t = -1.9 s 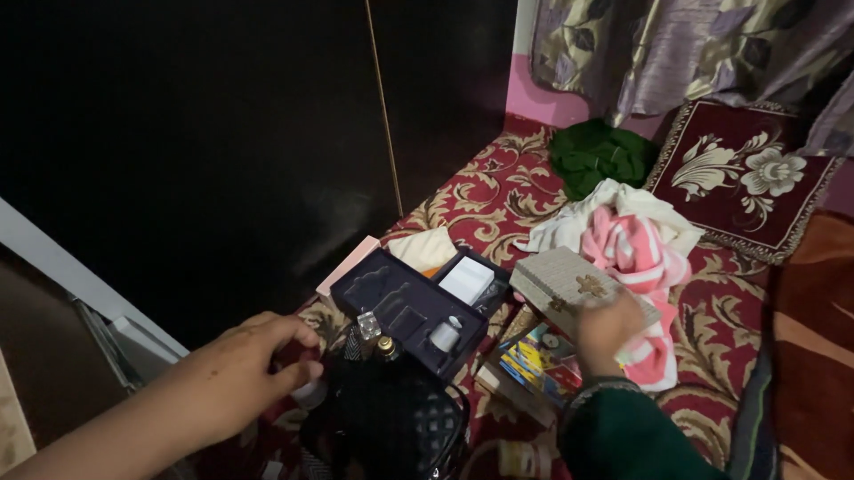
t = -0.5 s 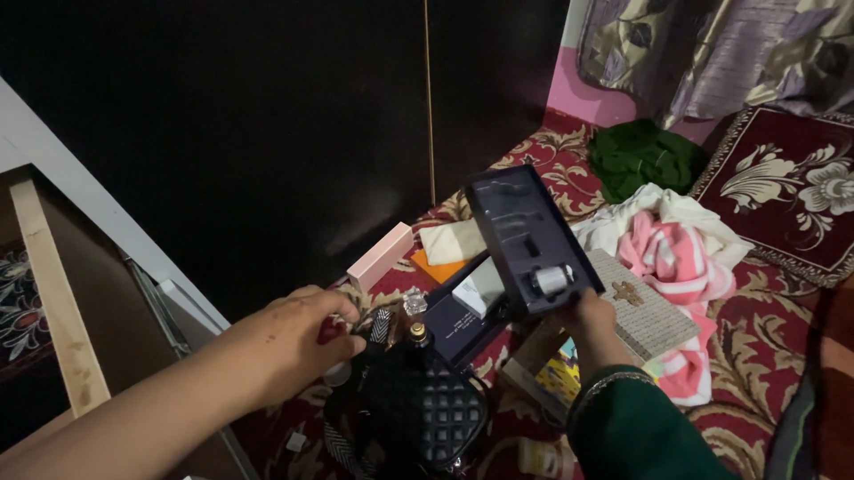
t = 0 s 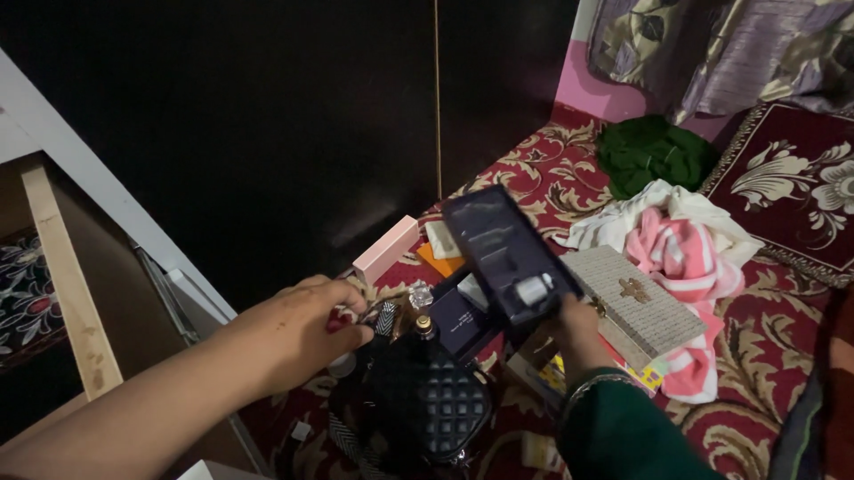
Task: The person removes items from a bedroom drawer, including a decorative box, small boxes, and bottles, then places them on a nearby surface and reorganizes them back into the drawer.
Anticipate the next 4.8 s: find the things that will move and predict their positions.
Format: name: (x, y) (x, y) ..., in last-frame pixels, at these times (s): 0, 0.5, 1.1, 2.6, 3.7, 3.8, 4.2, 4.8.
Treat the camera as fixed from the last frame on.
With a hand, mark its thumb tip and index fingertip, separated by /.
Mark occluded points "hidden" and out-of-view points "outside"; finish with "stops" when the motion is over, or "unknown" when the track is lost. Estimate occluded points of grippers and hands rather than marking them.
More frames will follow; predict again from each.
dark purple gift box tray: (508, 256) (464, 288) (520, 198) outside outside stops
white candle in glass jar: (534, 288) (494, 313) (579, 215) (10, 367) outside stops
left hand: (366, 336)/(359, 323) (366, 313)/(359, 293) (153, 298)/(157, 266) outside outside outside outside outside
right hand: (570, 297)/(561, 304) (522, 307)/(530, 317) (621, 202)/(637, 226) outside/(64, 296) outside outside outside outside

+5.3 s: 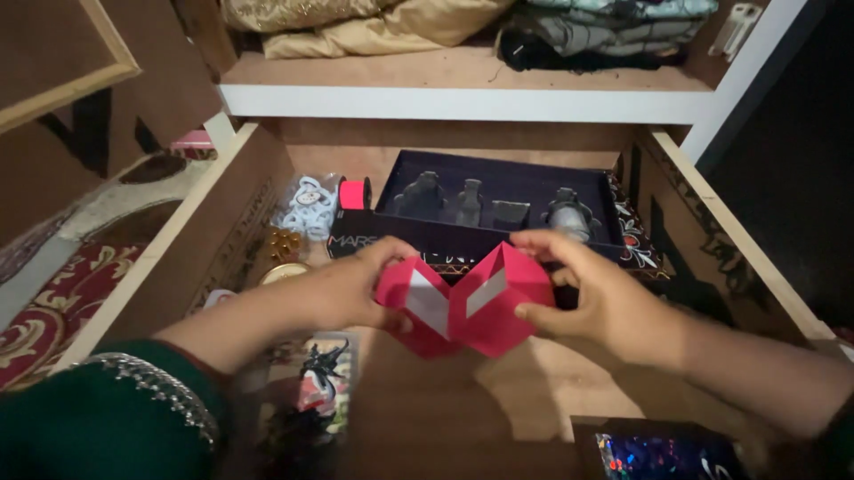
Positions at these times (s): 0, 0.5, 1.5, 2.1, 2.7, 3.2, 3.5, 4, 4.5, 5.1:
small pink box lid: (415, 307) (445, 311) (472, 272) (475, 298) (482, 308) (587, 352) (670, 370) (687, 393) (672, 392) (672, 392)
small pink box base: (499, 300) (505, 316) (498, 278) (479, 257) (482, 319) (584, 374) (673, 388) (687, 407) (665, 402) (665, 402)
left hand: (409, 337)/(411, 264) (451, 339)/(449, 264) (440, 261)/(432, 253) (448, 303)/(469, 242) (459, 290)/(454, 278) (578, 338)/(546, 344) (649, 352)/(635, 365) (634, 394)/(624, 391) (579, 313)/(572, 330) (399, 241)/(409, 242)
right hand: (511, 316)/(509, 236) (507, 338)/(490, 267) (490, 346)/(502, 236) (500, 327)/(505, 223) (502, 318)/(494, 285) (576, 299)/(571, 282) (602, 313)/(597, 295) (619, 329)/(612, 318) (594, 331)/(589, 314) (604, 236)/(589, 236)

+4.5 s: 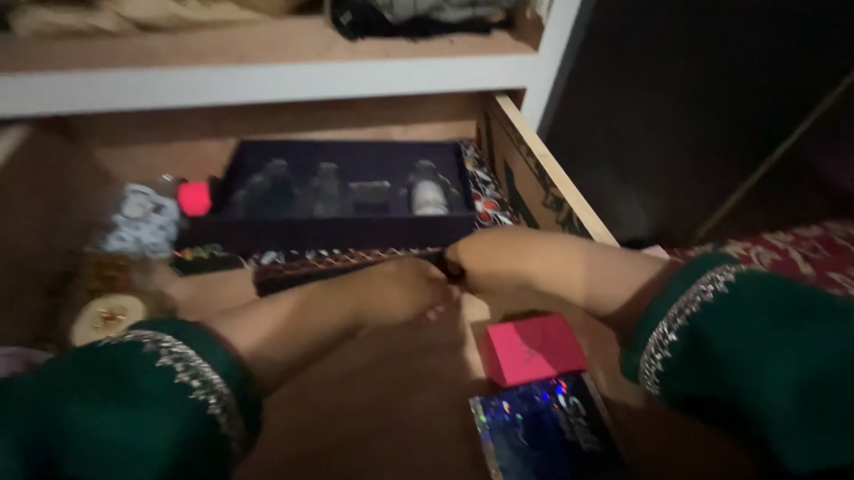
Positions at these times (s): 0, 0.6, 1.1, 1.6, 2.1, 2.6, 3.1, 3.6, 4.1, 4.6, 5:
dark purple gift box tray: (342, 195) (338, 199) (340, 214) (353, 231) (365, 227) (331, 198) stops
white candle in glass jar: (428, 196) (428, 196) (428, 196) (444, 217) (442, 163) (356, 225) (333, 233) (342, 227) (340, 229) (337, 220) (340, 220)
left hand: (451, 290)/(450, 307) (242, 251)/(258, 250) (249, 282)/(259, 253) (264, 279)/(263, 266) (280, 279)/(245, 281) (340, 261)/(333, 188) (317, 231)/(315, 194) (310, 224)/(324, 210) (309, 220)/(343, 246) (285, 203)/(342, 229) (295, 196)/(336, 222)
right hand: (461, 305)/(458, 289) (452, 210)/(442, 213) (465, 199)/(456, 198) (459, 238)/(430, 186) (448, 153)/(452, 135) (375, 162)/(355, 214) (335, 284)/(316, 169) (345, 251)/(347, 188) (350, 277)/(337, 194) (340, 273)/(332, 183) (319, 283)/(328, 174)

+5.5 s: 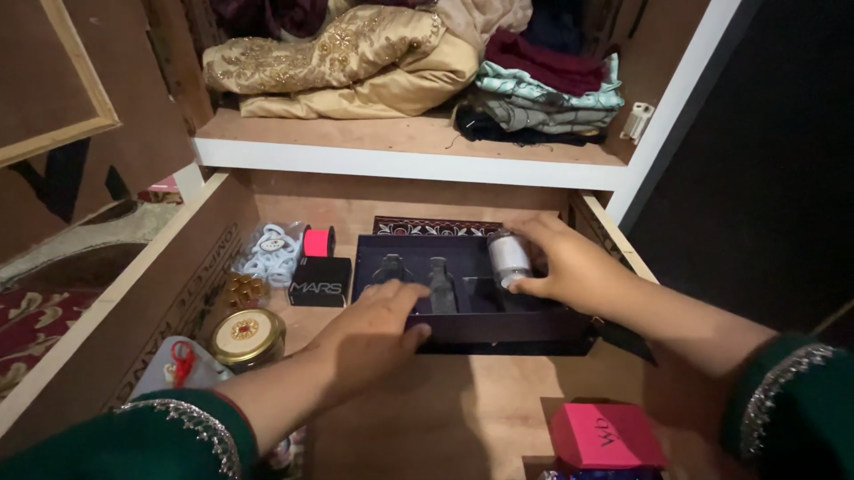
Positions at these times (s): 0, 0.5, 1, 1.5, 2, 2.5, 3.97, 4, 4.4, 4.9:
dark purple gift box tray: (464, 288) (462, 294) (468, 295) (463, 297) (463, 292) (462, 293) (487, 259) stops
white candle in glass jar: (508, 260) (492, 283) (486, 296) (482, 297) (481, 295) (477, 298) (477, 283) stops
left hand: (426, 335)/(426, 292) (392, 336)/(399, 314) (388, 321)/(405, 322) (380, 324)/(408, 320) (381, 321)/(407, 317) (385, 321)/(406, 318) (698, 341)/(695, 315) (710, 344)/(705, 319) (751, 343)/(719, 359) (743, 339)/(716, 361)
right hand: (510, 291)/(507, 228) (503, 308)/(487, 250) (501, 321)/(482, 268) (497, 324)/(476, 273) (486, 300)/(475, 267) (481, 312)/(464, 280) outside/(840, 326) outside/(845, 333) outside/(784, 475) (763, 476)/(758, 458)

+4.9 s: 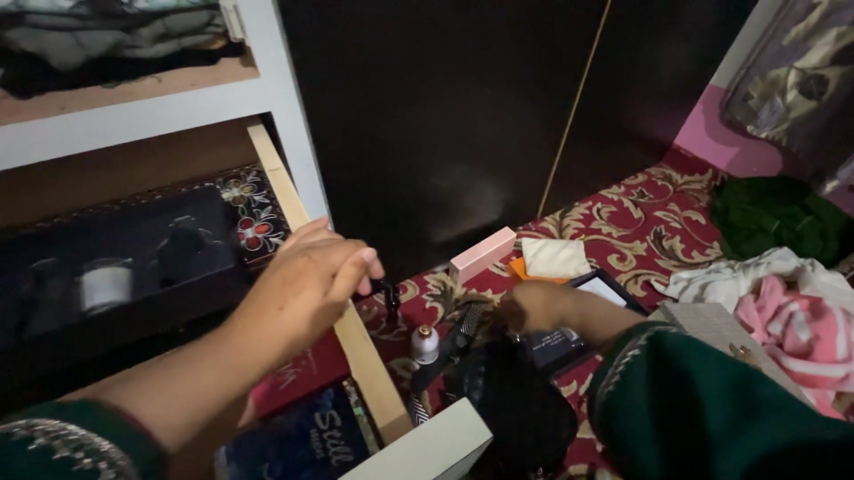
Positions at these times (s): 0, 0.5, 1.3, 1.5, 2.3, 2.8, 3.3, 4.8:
dark purple gift box tray: (113, 273) (113, 273) (113, 273) (113, 273) (113, 273) (105, 320) (97, 331) (81, 339)
black perfume bottle with gold cap: (514, 347) (387, 225) hidden outside outside (21, 267) (109, 300) (147, 309)
left hand: (368, 251)/(370, 281) (324, 246)/(342, 216) outside outside outside outside outside outside
right hand: (515, 335)/(514, 318) (457, 154)/(442, 157) outside outside outside (120, 244)/(187, 214) (184, 279)/(229, 256) (202, 283)/(205, 264)

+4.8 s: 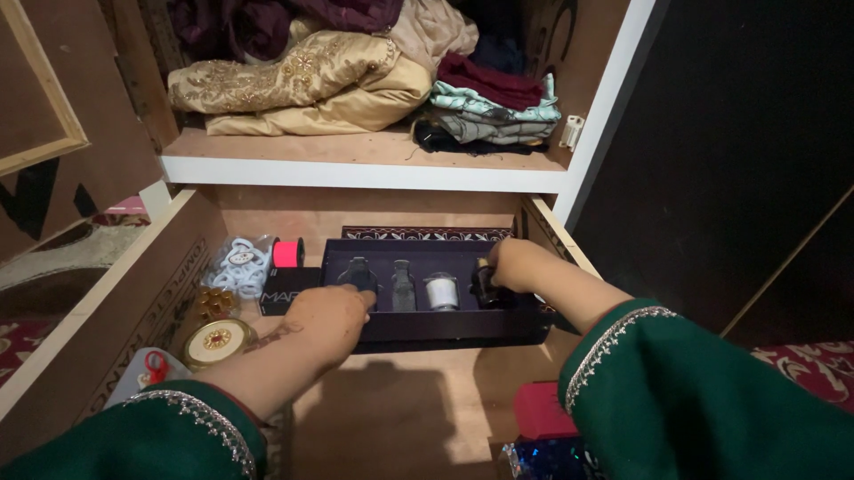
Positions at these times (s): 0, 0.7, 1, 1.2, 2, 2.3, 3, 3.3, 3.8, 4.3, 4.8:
right hand: (494, 282)/(490, 270) (476, 303)/(478, 271) (484, 302)/(481, 269) (484, 301)/(482, 268) (463, 285)/(497, 264) (461, 283)/(489, 268) (466, 281)/(493, 267) (473, 279)/(502, 256) (503, 277)/(512, 277) (486, 281)/(509, 273) (482, 279)/(501, 277)

